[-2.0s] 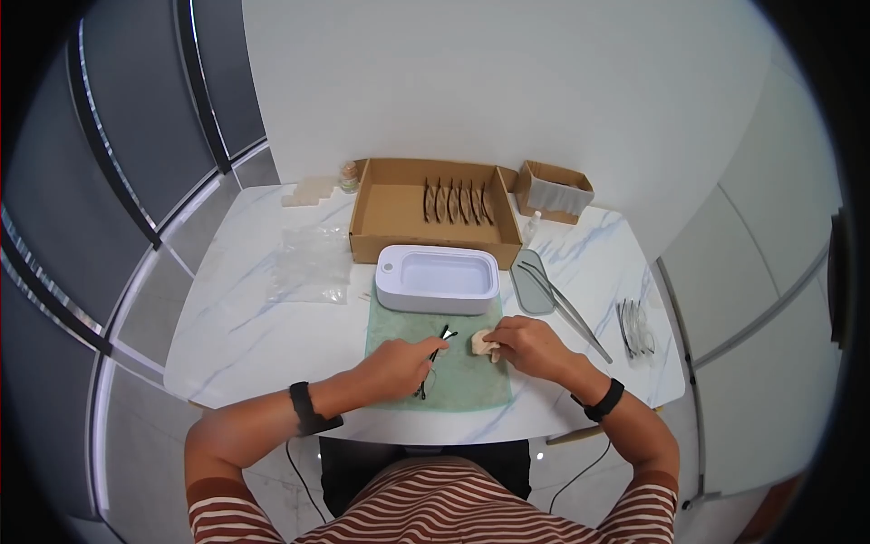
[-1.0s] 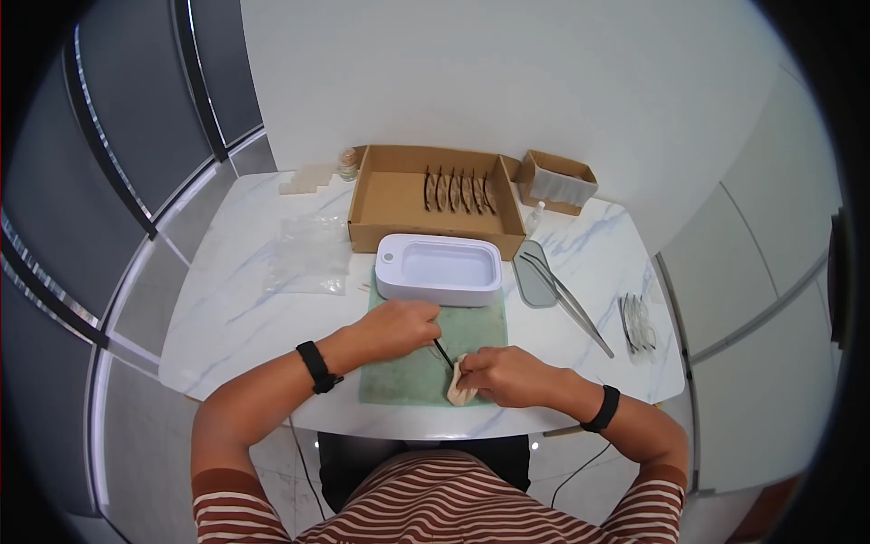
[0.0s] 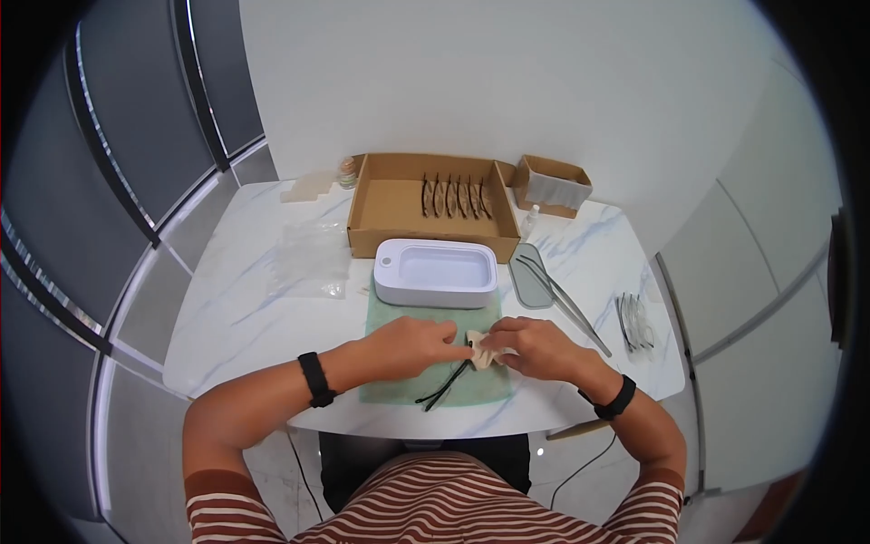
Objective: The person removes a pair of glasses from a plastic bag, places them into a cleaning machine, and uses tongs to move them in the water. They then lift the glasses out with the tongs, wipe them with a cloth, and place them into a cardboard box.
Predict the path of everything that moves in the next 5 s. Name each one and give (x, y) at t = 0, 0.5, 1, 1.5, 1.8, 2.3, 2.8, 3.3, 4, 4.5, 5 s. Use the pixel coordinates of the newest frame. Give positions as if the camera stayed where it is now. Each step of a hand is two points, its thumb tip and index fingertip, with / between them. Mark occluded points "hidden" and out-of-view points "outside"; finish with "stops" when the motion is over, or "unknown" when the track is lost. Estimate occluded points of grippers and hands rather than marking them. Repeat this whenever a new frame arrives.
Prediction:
black-armed glasses: (453, 377) (457, 369) (429, 341) (425, 339) (443, 327) (456, 305) (449, 273) (462, 283) (474, 311) (484, 307) (496, 296)
beige wiping cloth: (481, 350) (496, 331) (485, 338) (472, 345) (484, 343) (484, 343) (475, 347) (487, 315) (492, 313) (568, 263) (520, 318)
left hand: (437, 354)/(461, 352) (435, 359)/(438, 355) (406, 348)/(403, 344) (396, 343)/(401, 345) (401, 344)/(407, 337) (411, 330)/(419, 323) (406, 295)/(411, 289) (432, 298)/(436, 293) (457, 311)/(460, 304) (456, 313)/(457, 308) (471, 321)/(471, 305)
right hand: (505, 361)/(486, 347) (506, 333)/(499, 326) (459, 345)/(450, 332) (461, 326)/(461, 323) (491, 312)/(490, 317) (496, 319)/(489, 309) (479, 354)/(479, 341) (493, 325)/(490, 307) (509, 328)/(495, 315) (573, 273)/(571, 258) (533, 312)/(523, 296)

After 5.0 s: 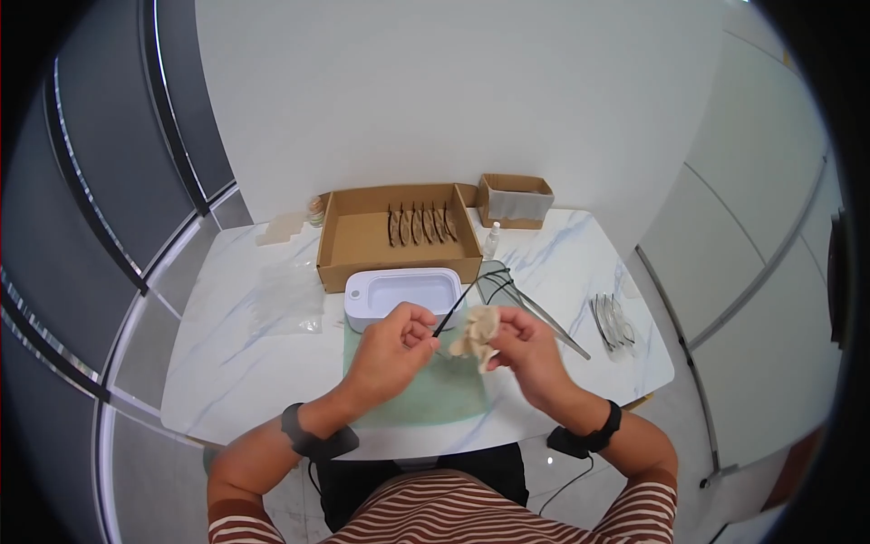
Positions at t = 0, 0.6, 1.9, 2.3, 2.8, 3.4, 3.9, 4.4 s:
black-armed glasses: (454, 316) (452, 326) (411, 362) (416, 367) (422, 364) stops
beige wiping cloth: (477, 335) (469, 303) (430, 345) (424, 351) (399, 386) (482, 373) (470, 361) (450, 364)
left hand: (433, 342)/(432, 327) (438, 351)/(432, 341) (384, 389)/(383, 385) (388, 390)/(388, 384) (391, 389)/(393, 381) (391, 381)/(394, 376) (456, 360)/(459, 353) (409, 379)/(408, 374)
right hand: (490, 327)/(481, 313) (480, 299)/(472, 294) (454, 381)/(432, 365) (448, 385)/(430, 368) (421, 412)/(402, 394) (487, 394)/(487, 388) (478, 386)/(477, 379) (462, 386)/(458, 381)

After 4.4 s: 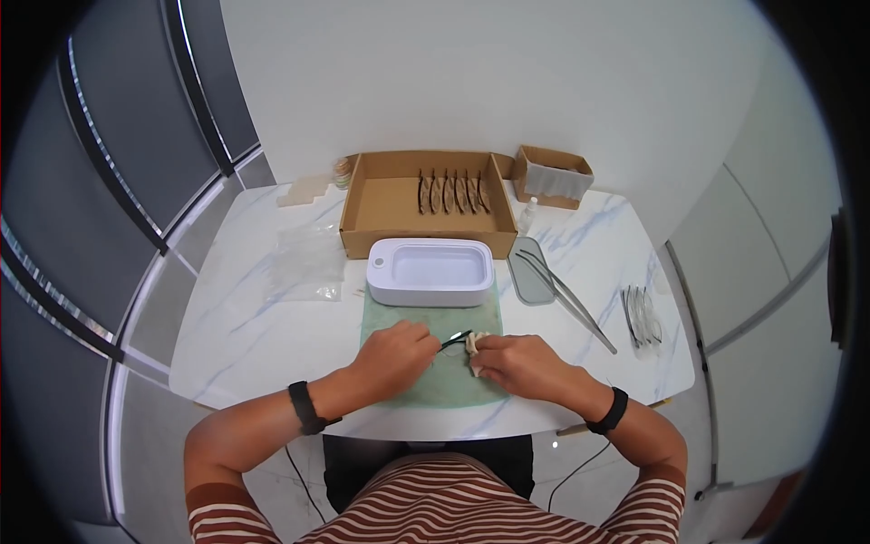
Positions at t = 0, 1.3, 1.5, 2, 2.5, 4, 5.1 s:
black-armed glasses: (450, 341) (416, 339) (415, 346) (422, 299) (415, 302) (406, 203) (407, 193)
beige wiping cloth: (474, 347) (437, 292) (430, 305) (408, 355) (421, 351) (446, 356) (446, 356)
left hand: (429, 359)/(429, 353) (420, 340)/(425, 346) (424, 336)/(427, 344) (418, 314)/(425, 320) (414, 305)/(422, 315) (402, 194)/(401, 203) (433, 119)/(429, 130)
right hand: (485, 371)/(481, 365) (447, 309)/(438, 296) (444, 314)/(433, 298) (430, 373)/(403, 362) (437, 369)/(414, 359) (437, 183)/(435, 188) (521, 158)/(511, 162)

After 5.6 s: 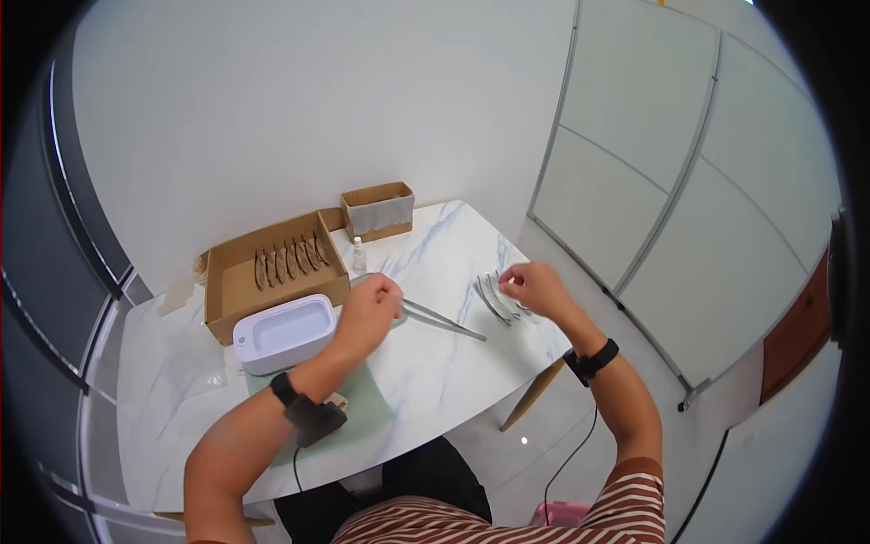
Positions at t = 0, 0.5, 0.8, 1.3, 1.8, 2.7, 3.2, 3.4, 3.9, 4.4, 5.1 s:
black-armed glasses: (489, 302) (493, 300) (500, 305) (407, 287) (249, 332) (240, 347) (246, 350) (250, 350) (249, 350) (260, 345) (304, 308)
clear plastic bag: (489, 302) (494, 299) (501, 300) (411, 281) (249, 320) (233, 337) (237, 337) (236, 338) (232, 339) (233, 339) (199, 339)
left hand: (390, 292)/(394, 295) (489, 299)/(488, 304) (495, 296)/(490, 300) (368, 256)/(357, 253) (198, 325)/(211, 331) (193, 341)/(204, 344) (196, 341)/(206, 346) (198, 340)/(208, 346) (195, 343)/(206, 348) (203, 341)/(216, 348) (161, 359)/(172, 359)
right hand: (501, 288)/(503, 284) (506, 324)/(518, 318) (514, 303)/(519, 303) (445, 282)/(444, 285) (292, 292)/(290, 282) (269, 325)/(260, 316) (265, 325)/(260, 318) (261, 332)/(262, 324) (269, 333)/(257, 330) (269, 335)/(265, 328) (306, 287)/(305, 281)

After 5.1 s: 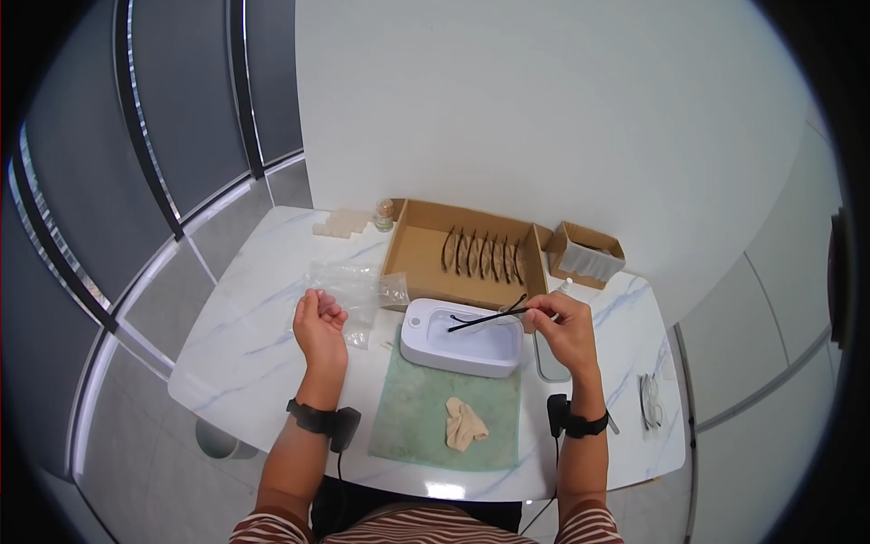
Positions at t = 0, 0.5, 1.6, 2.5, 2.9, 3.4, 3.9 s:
black-armed glasses: (489, 318) (470, 321) (461, 335) stops
clear plastic bag: (364, 291) (377, 297) (352, 296) (347, 270) (353, 265) (363, 274) (345, 275)
left hand: (307, 289)/(320, 294) (319, 287)/(329, 293) (277, 260)/(292, 273) (315, 268)/(306, 268) (320, 272)/(329, 265) (342, 277)/(355, 268) (401, 353)/(422, 313)
right hand: (526, 314)/(527, 307) (506, 318)/(506, 313) (389, 296)/(404, 270) (377, 263)/(375, 250) (380, 261)/(378, 250) (429, 279)/(430, 269) (533, 323)/(534, 298)

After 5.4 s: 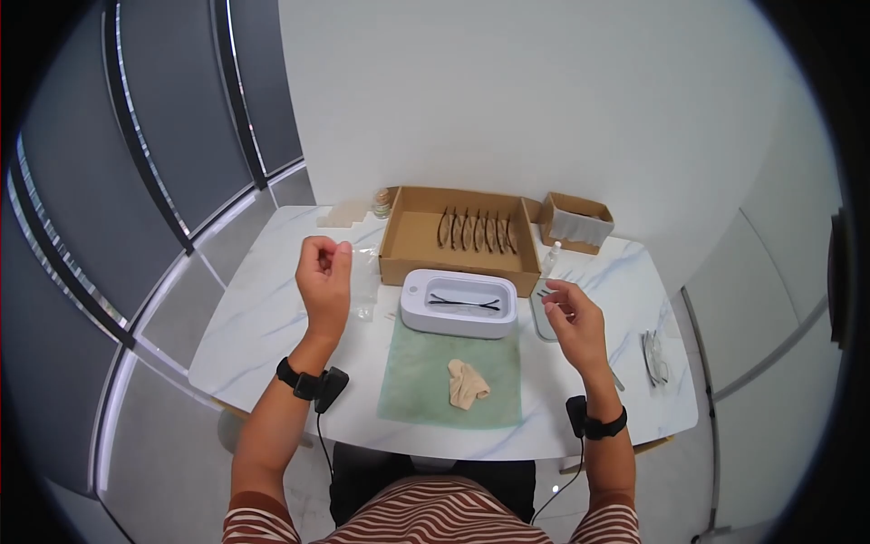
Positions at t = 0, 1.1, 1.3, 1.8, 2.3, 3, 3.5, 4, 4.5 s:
long metal tongs: (609, 370) (575, 323) (578, 321) (555, 284) (528, 286) (519, 293) (534, 286) (527, 302) (531, 292)
left hand: (347, 244)/(340, 254) (408, 264)/(394, 281) (409, 266)/(395, 280) (431, 316)/(434, 268) (424, 318)/(430, 271) (424, 319)/(432, 268) unknown
right hand: (551, 305)/(551, 284) (579, 350)/(587, 334) (583, 343)/(589, 330) (572, 305)/(572, 285) (537, 299)/(534, 284) (526, 310)/(522, 295) (540, 301)/(539, 285) (533, 318)/(529, 303) (541, 307)/(538, 291)

